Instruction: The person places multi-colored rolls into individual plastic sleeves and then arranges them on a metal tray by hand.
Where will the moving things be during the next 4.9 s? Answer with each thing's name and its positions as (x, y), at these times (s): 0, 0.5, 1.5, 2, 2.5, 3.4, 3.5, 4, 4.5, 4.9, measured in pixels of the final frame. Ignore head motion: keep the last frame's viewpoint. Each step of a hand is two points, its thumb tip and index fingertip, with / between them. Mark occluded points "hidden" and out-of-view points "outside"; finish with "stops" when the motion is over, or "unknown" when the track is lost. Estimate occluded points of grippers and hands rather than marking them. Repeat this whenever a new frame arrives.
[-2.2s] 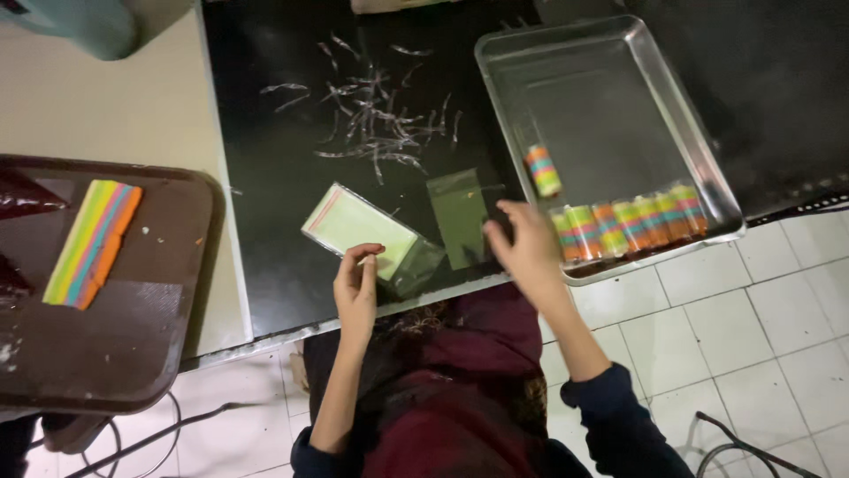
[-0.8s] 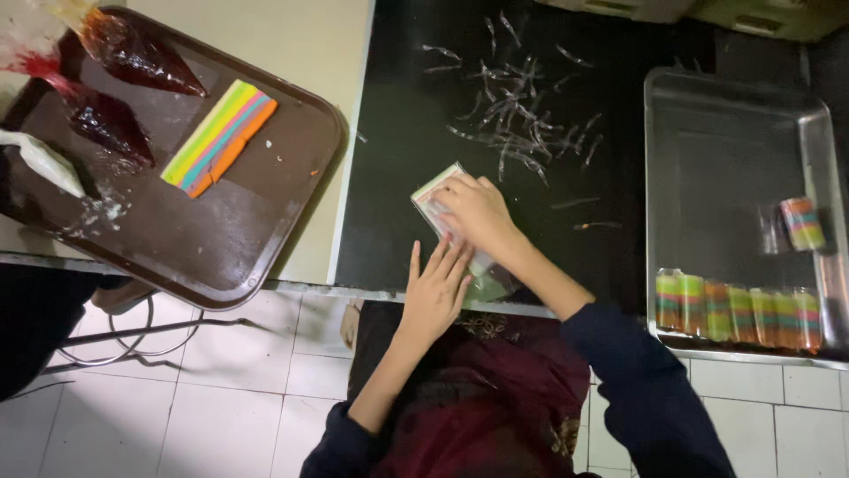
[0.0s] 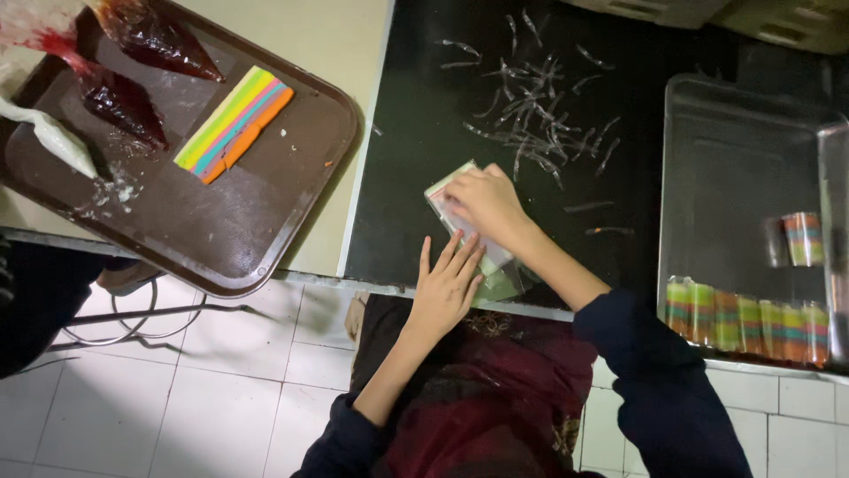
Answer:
rainbow cake roll: hidden hidden (284, 177) (284, 177) (284, 177) (280, 169) (296, 175) (493, 226) (501, 234) (505, 241)
clear plastic sleeve: (478, 236) (476, 236) (474, 232) (476, 233) (474, 255) stops
thin clear peel-off strip: hidden hidden (457, 189) (505, 101) (590, 98) (612, 142) (606, 151) hidden hidden hidden
left hand: (482, 277)/(484, 249) (481, 277)/(484, 250) (482, 272)/(476, 239) (483, 274)/(476, 240) (465, 261)/(473, 235) (284, 171)/(289, 157) (295, 178)/(304, 168) (488, 232)/(489, 207) (519, 255)/(502, 223) (504, 257)/(494, 215)
right hand: (453, 210)/(448, 200) (451, 218)/(455, 211) (459, 198)/(457, 188) (511, 121)/(502, 108) (594, 83)/(593, 66) (637, 155)/(631, 117) (629, 138)/(621, 109) (497, 227)/(500, 202) (515, 230)/(511, 212) (511, 234)/(506, 214)

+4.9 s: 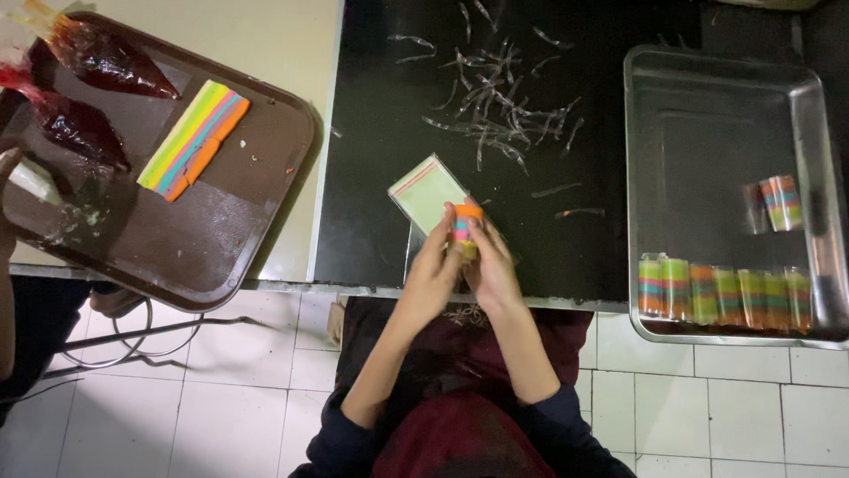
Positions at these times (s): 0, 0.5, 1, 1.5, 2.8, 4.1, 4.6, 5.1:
rainbow cake roll: (466, 228) (445, 233) (407, 233) (385, 223) (413, 214) (471, 249) stops
clear plastic sleeve: (430, 246) (431, 250) (432, 253) (435, 246) (454, 237) (459, 247) stops
left hand: (462, 245)/(452, 204) (442, 231)/(446, 219) (399, 223)/(417, 226) (380, 215)/(397, 208) (414, 203)/(425, 197) (482, 268)/(467, 234) (468, 279)/(465, 232) (465, 276)/(462, 242)
right hand: (473, 221)/(470, 201) (457, 219)/(449, 199) (439, 271)/(440, 247) (449, 264)/(434, 238) (478, 265)/(468, 236) (483, 257)/(473, 223) (480, 259)/(473, 227) (482, 259)/(479, 233)

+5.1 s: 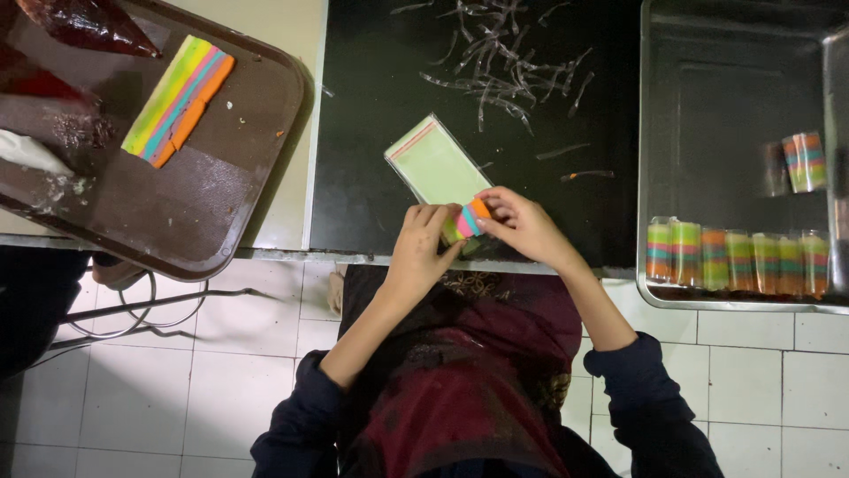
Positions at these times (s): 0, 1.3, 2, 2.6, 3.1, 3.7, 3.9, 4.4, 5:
rainbow cake roll: (467, 220) (463, 217) (461, 213) (463, 211) (455, 209) (457, 208) (459, 205) (458, 203) (458, 195)
clear plastic sleeve: (455, 212) (460, 214) (458, 211) (461, 209) (455, 206) (457, 207) (458, 204) (458, 202) (458, 195)
left hand: (462, 243)/(458, 207) (464, 229)/(465, 216) (455, 231)/(456, 219) (448, 206)/(446, 208) (442, 199)/(442, 200) (453, 224)/(449, 197) (451, 221)/(448, 199) (450, 209)/(445, 196) (444, 189)/(436, 190)
right hand: (480, 225)/(477, 198) (476, 234)/(472, 230) (468, 220)/(461, 214) (470, 199)/(464, 190) (452, 225)/(447, 193) (460, 222)/(451, 191) (465, 219)/(456, 188) (464, 205)/(461, 195) (466, 178)/(468, 180)

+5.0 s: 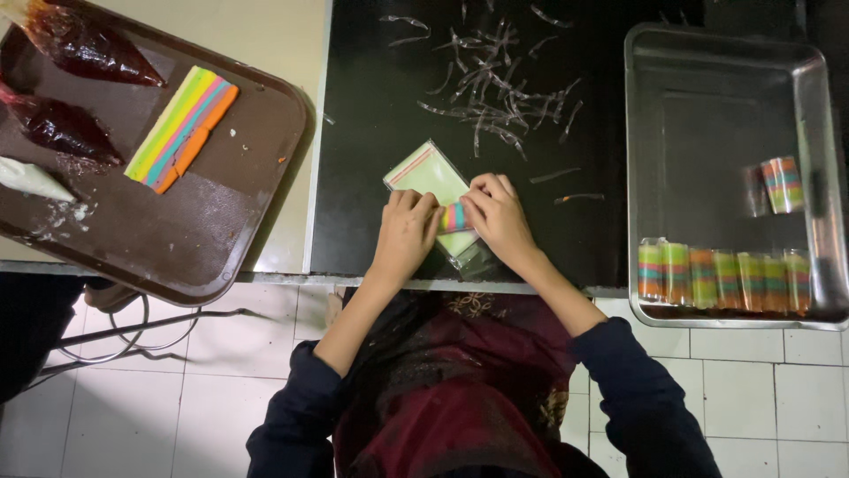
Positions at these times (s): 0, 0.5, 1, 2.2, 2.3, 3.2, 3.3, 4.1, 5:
rainbow cake roll: (455, 216) (440, 197) (624, 172) (673, 217) (671, 220) (643, 186) (647, 185) (448, 228) (462, 238)
clear plastic sleeve: (455, 216) (440, 197) (624, 172) (673, 217) (671, 220) (643, 186) (647, 185) (448, 228) (462, 238)
left hand: (441, 211)/(433, 212) (428, 163)/(413, 143) (417, 212)/(411, 201) (348, 258)/(353, 258) (326, 262)/(328, 262) (422, 268)/(428, 265) (443, 271)/(450, 267) (450, 232)/(467, 220) (493, 257)/(468, 221)
right hand: (463, 200)/(465, 203) (446, 219)/(440, 185) (640, 184)/(654, 152) (686, 218)/(702, 207) (687, 228)/(707, 214) (643, 195)/(673, 163) (652, 193)/(676, 165) (517, 292)/(526, 231) (537, 256)/(505, 248)

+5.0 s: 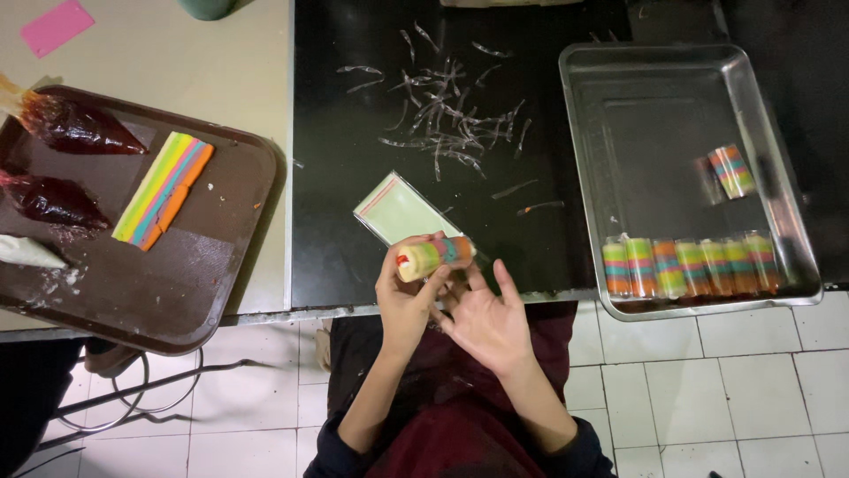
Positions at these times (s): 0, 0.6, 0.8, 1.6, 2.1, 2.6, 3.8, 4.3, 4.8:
rainbow cake roll: (435, 256) (415, 252) (407, 249) (418, 254) (438, 259) (606, 201) (619, 215) stops
clear plastic sleeve: (435, 256) (415, 252) (407, 249) (418, 254) (438, 259) (606, 201) (619, 215) stops
left hand: (453, 267)/(426, 235) (414, 254)/(419, 234) (401, 255)/(412, 239) (412, 259)/(423, 247) (440, 267)/(438, 248) (626, 217)/(602, 190) (337, 325)/(329, 309) (338, 323)/(337, 308) (338, 330)/(339, 312)
right hand: (500, 262)/(467, 258) (515, 263)/(482, 249) (540, 263)/(512, 246) outside (802, 219)/(780, 205) (726, 274)/(699, 257) (724, 58)/(740, 64) (689, 16)/(684, 19) unknown

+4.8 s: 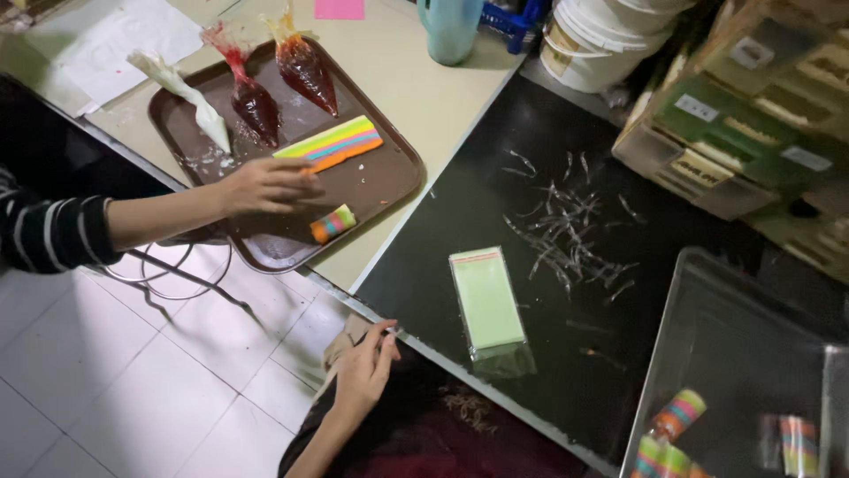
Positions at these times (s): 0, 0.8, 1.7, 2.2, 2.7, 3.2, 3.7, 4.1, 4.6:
clear plastic sleeve: hidden hidden (493, 306) (492, 317) (562, 369) (514, 354) (512, 362) (519, 356) (492, 310)
thin clear peel-off strip: hidden hidden hidden hidden hidden hidden hidden (576, 335) (608, 220)
left hand: (389, 339)/(396, 325) (373, 410)/(389, 384) (465, 267)/(470, 257) (452, 264)/(466, 252) (482, 329)/(492, 325) (509, 342)/(515, 343) (489, 376)/(510, 378) (495, 373)/(519, 369) (487, 303)/(497, 265)

